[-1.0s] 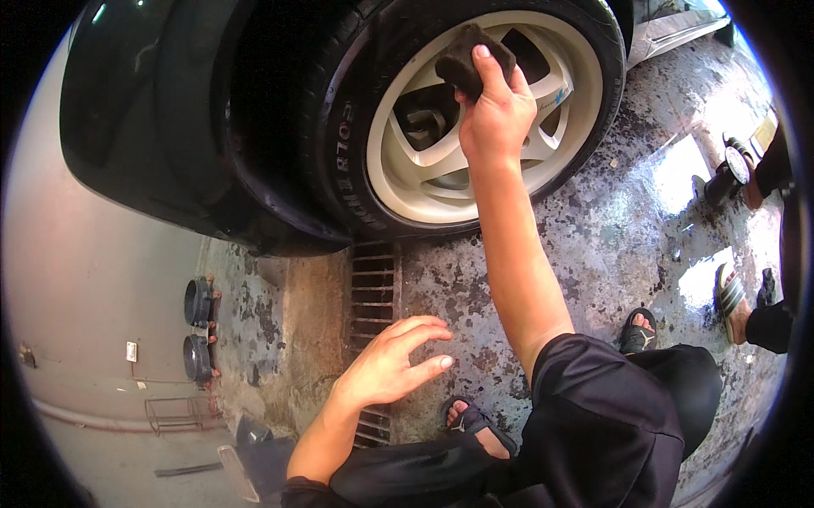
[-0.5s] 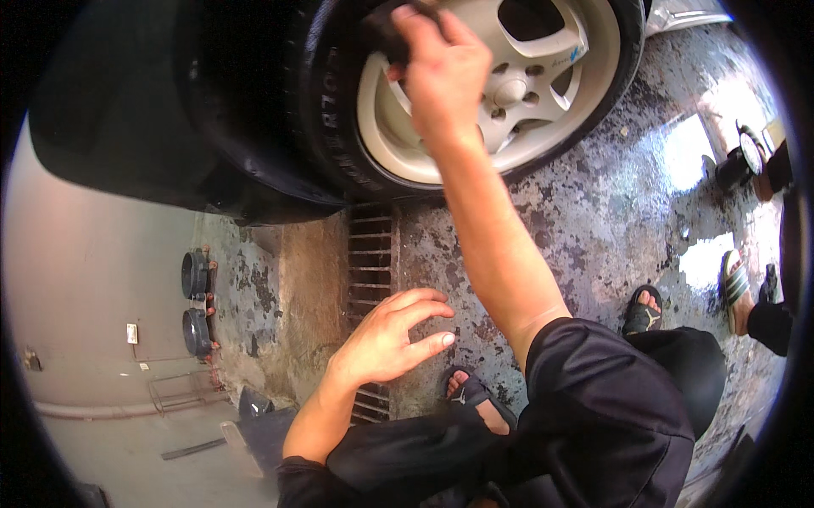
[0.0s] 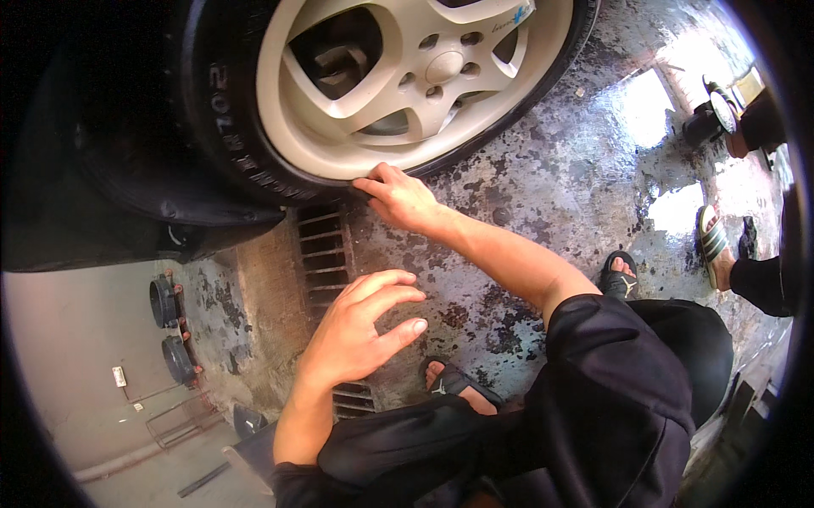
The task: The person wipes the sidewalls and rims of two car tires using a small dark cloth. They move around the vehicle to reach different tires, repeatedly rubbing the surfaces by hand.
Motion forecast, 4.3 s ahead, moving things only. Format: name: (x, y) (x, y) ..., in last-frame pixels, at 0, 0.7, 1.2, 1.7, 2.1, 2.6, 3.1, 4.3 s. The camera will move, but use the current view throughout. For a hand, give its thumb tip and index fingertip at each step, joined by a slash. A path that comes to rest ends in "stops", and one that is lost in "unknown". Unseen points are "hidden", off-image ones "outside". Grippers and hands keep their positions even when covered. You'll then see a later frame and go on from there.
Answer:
small dark sponge cloth: hidden hidden (612, 63) (646, 17) outside outside outside (378, 310)
left hand: (419, 328)/(417, 297) (464, 307)/(462, 278) (466, 329)/(466, 296) (468, 335)/(466, 300) (476, 338)/(472, 301) (479, 337)/(477, 301) (478, 321)/(477, 288) (490, 380)/(489, 334)
right hand: (374, 203)/(357, 182) (567, 80)/(552, 62) (606, 55)/(609, 48) (653, 8)/(634, 2) outside outside outside (373, 273)/(370, 273)

